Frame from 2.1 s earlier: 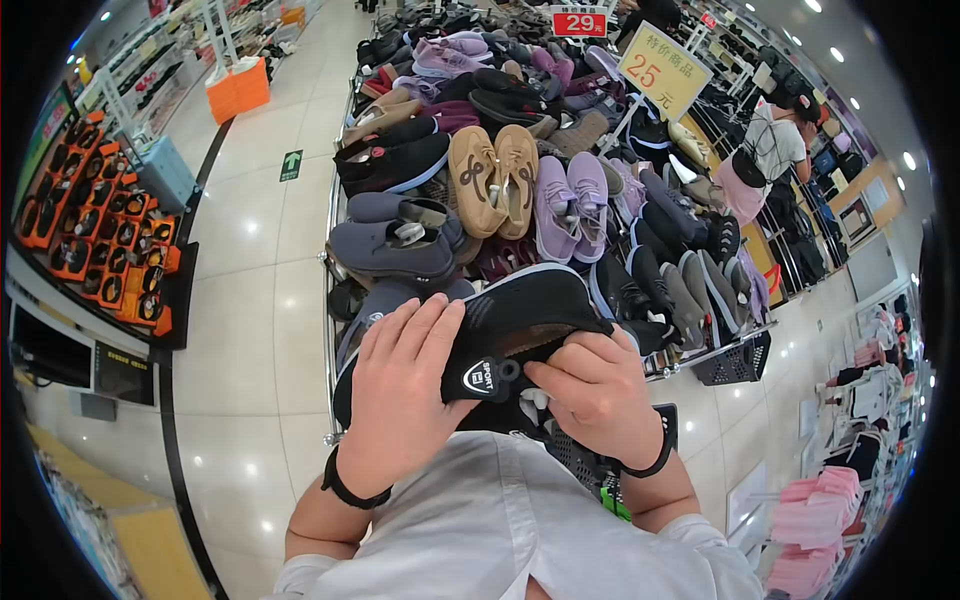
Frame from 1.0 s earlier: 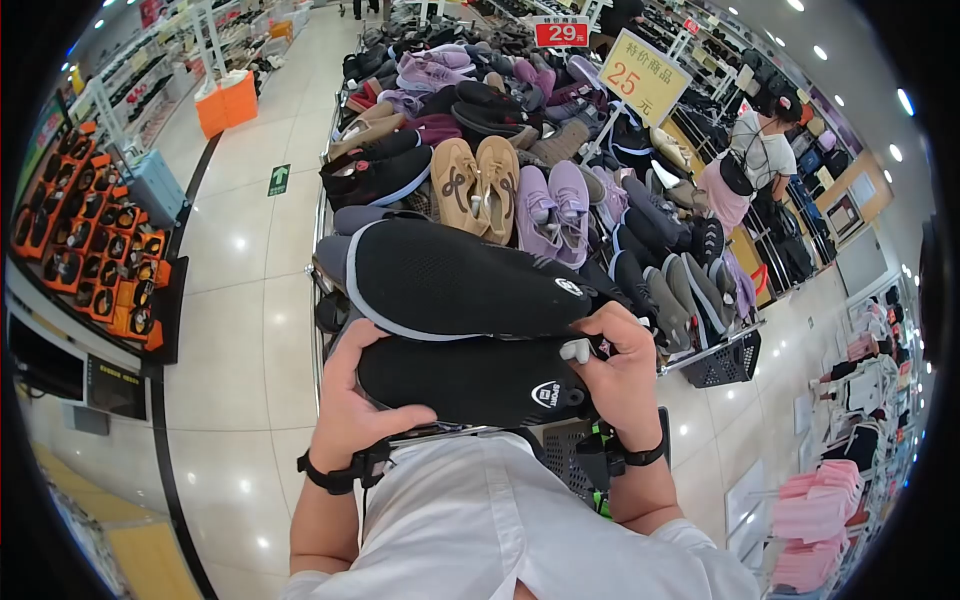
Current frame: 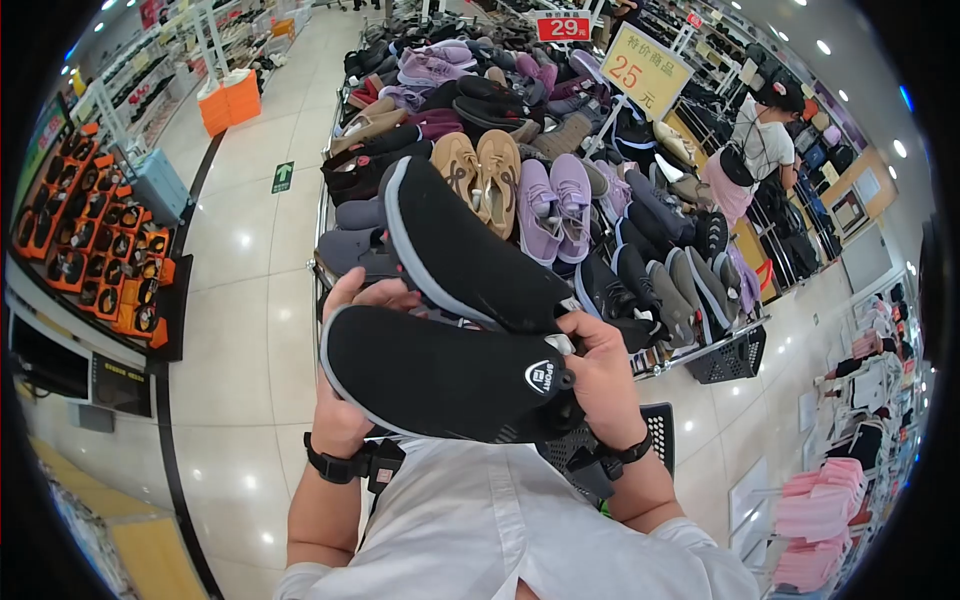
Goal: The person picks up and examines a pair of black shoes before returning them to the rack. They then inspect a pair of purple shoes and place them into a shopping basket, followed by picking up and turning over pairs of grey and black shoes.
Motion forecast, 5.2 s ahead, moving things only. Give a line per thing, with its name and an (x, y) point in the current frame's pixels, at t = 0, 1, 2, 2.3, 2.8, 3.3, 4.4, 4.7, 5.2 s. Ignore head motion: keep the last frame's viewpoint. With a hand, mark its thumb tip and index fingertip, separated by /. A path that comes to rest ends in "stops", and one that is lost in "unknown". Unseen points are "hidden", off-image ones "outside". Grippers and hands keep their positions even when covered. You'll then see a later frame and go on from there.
pair of black slip-on shoes: (465, 318) (453, 304) (439, 310) (442, 322) (451, 323) (457, 315) (468, 306) (474, 304) (467, 310)
left hand: (380, 408)/(370, 280) (330, 333)/(414, 303) (312, 347)/(393, 317) (332, 365)/(377, 310) (307, 343)/(359, 290) (376, 317)/(430, 300) (312, 301)/(394, 270) (315, 308)/(394, 286) (338, 305)/(404, 288)
right hand: (551, 360)/(547, 340) (479, 404)/(490, 364) (542, 286)/(481, 285) (574, 275)/(516, 270) (586, 292)/(542, 275) (570, 296)/(512, 281) (602, 282)/(564, 256) (593, 317)/(578, 242) (552, 326)/(563, 234)

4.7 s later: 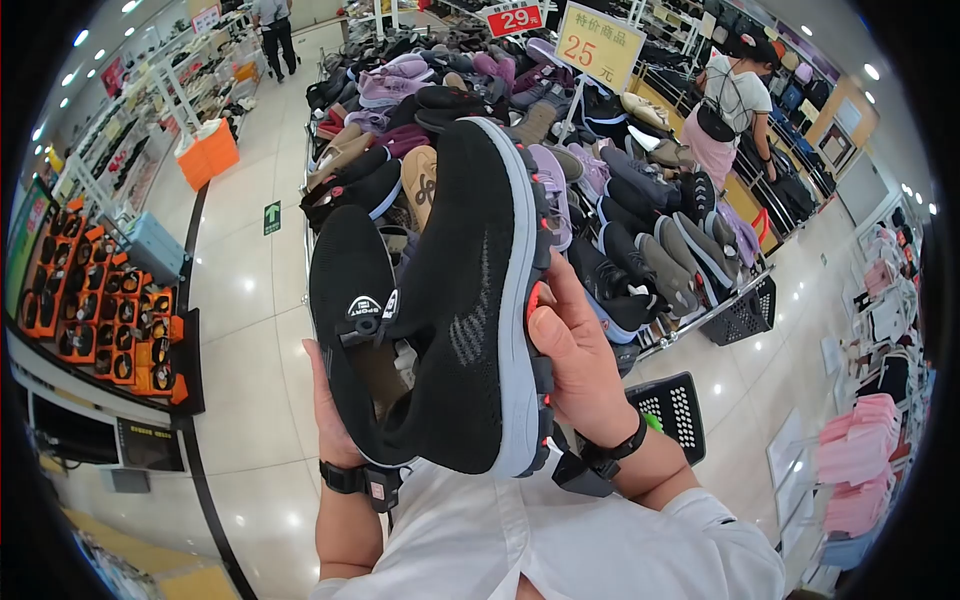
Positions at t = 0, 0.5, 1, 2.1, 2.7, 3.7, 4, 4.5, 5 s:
pair of black slip-on shoes: (435, 315) (431, 321) (428, 324) (392, 332) (448, 327) (471, 375) (473, 378) (469, 368) (457, 356)
left hand: (299, 342)/(366, 310) (320, 335)/(379, 309) (317, 335)/(378, 310) (320, 381)/(343, 348) (400, 420)/(355, 325) (456, 395)/(454, 339) (452, 383)/(455, 338) (423, 351)/(435, 336) (404, 339)/(423, 330)
right hand: (536, 311)/(527, 236) (493, 326)/(506, 231) (492, 325)/(503, 235) (497, 407)/(470, 305) (523, 376)/(498, 298) (513, 334)/(487, 331) (513, 338)/(485, 334) (513, 387)/(475, 344) (513, 373)/(475, 323)

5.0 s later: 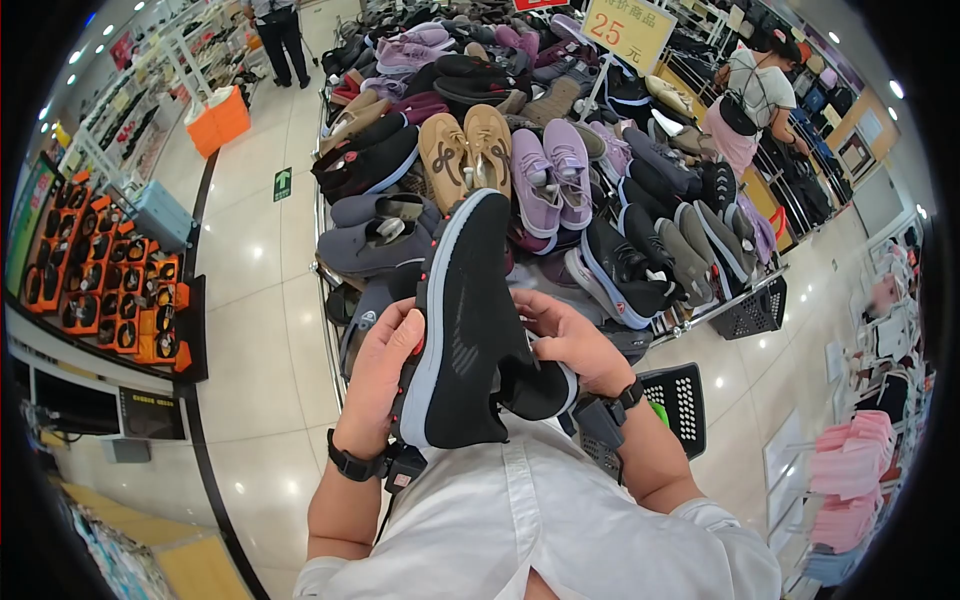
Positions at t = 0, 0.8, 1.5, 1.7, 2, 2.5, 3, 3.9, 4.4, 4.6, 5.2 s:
pair of black slip-on shoes: (473, 333) (464, 324) (459, 311) (468, 310) (465, 306) (490, 288) (490, 286) (499, 283) (496, 280) (489, 277) (478, 277)
black shopping basket with green handle: (662, 411) (662, 411) (662, 411) (662, 411) (662, 411) (662, 411) (662, 411) (662, 411) (705, 409) (707, 411) (717, 396)
right hand: (530, 354)/(493, 299) (533, 333)/(507, 275) (532, 325)/(511, 274) (535, 328)/(517, 284) (528, 324)/(519, 287) (550, 297)/(547, 268) (538, 308)/(542, 277) (636, 391)/(634, 369) (659, 428)/(672, 399) (657, 433)/(662, 409) (680, 443)/(676, 418)

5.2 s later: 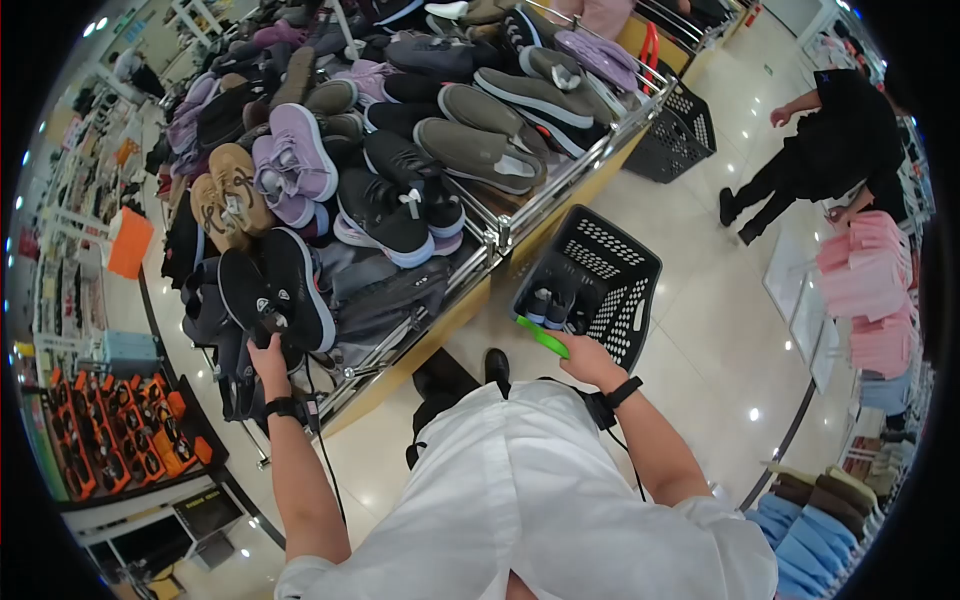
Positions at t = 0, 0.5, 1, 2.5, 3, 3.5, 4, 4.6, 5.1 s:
pair of black slip-on shoes: (276, 291) (280, 297) (285, 294) (284, 297) (283, 299) (253, 294) (239, 282) stops
pair of purple lace-up sneakers: (294, 163) (294, 163) (294, 163) (288, 162) (289, 164) (289, 204) (303, 278) (305, 277) (312, 284)
black shopping basket with green handle: (588, 289) (560, 282) (552, 195) stops
left hand: (274, 333)/(256, 330) (280, 334)/(260, 330) (277, 336)/(254, 333) (280, 335)/(256, 338) (279, 336)/(255, 339) (256, 328)/(230, 340) (320, 292)/(302, 312) (303, 304)/(277, 320) (304, 294)/(271, 310)
right hand: (565, 361)/(548, 333) (564, 346)/(554, 315) (388, 274)/(391, 258) (290, 206)/(303, 196) (314, 210)/(311, 198) (306, 253)/(304, 232) (361, 290)/(354, 293) (317, 246)/(302, 218) (325, 269)/(312, 229)

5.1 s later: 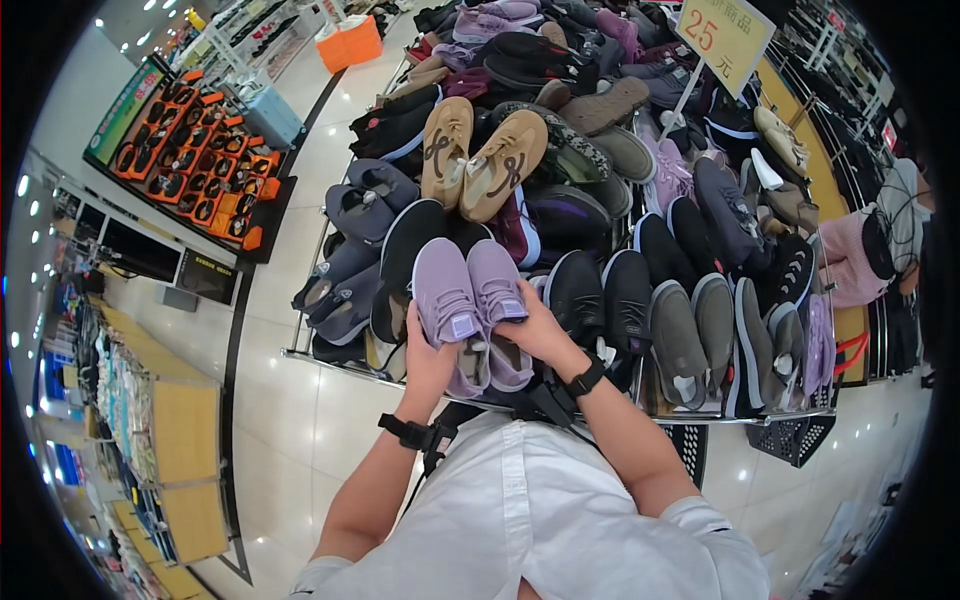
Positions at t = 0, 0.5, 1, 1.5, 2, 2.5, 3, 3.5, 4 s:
pair of purple lace-up sneakers: (471, 313) (471, 316) (472, 317) (470, 317) (469, 317) (472, 318) (472, 316) (471, 318) (494, 368)
left hand: (460, 333)/(420, 303) (457, 330)/(414, 297) (461, 338)/(418, 302) (439, 337)/(417, 303) (445, 337)/(418, 303) (456, 363)/(424, 316) (477, 407)/(465, 378) (478, 396)/(464, 391) (451, 356)/(452, 378)
right hand: (495, 326)/(516, 276) (494, 328)/(521, 277) (501, 330)/(521, 285) (498, 328)/(504, 295) (507, 334)/(508, 293) (517, 356)/(530, 307) (521, 396)/(516, 366) (514, 389)/(518, 373) (524, 340)/(521, 344)

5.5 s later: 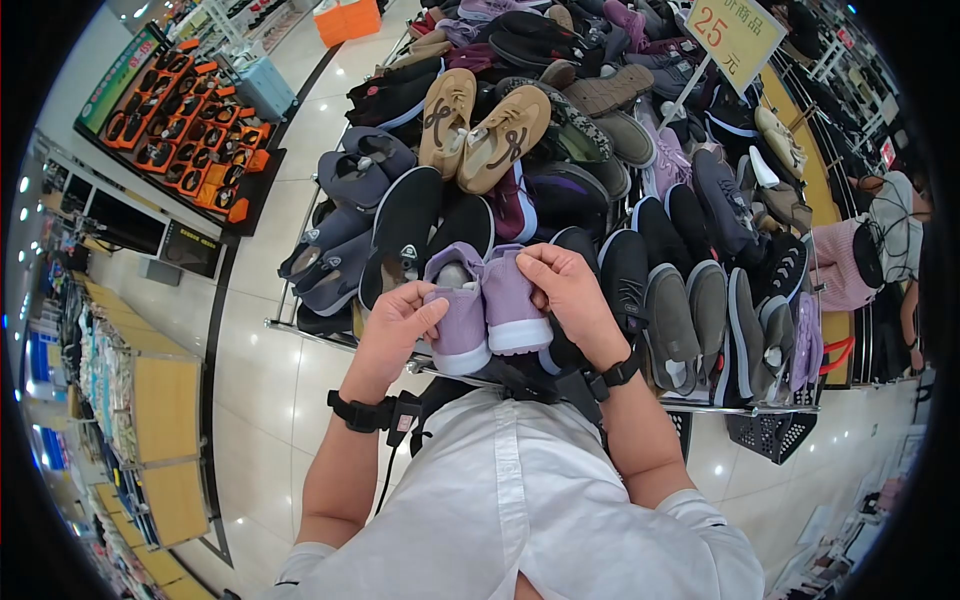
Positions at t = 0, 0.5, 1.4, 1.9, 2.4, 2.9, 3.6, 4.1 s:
pair of purple lace-up sneakers: (486, 306) (491, 301) (488, 306) (486, 305) (482, 304) (482, 303) (498, 305) (507, 300)
left hand: (441, 300)/(448, 302) (445, 293)/(448, 300) (443, 298)/(442, 309) (432, 294)/(435, 301) (425, 288)/(429, 298) (421, 286)/(425, 297) (418, 251)/(427, 262) (452, 289)/(444, 240)
right hand: (521, 257)/(509, 265) (527, 249)/(517, 256) (521, 259)/(510, 266) (523, 256)/(513, 262) (516, 264)/(513, 257) (521, 257)/(513, 255) (548, 230)/(529, 222) (562, 238)/(530, 226)

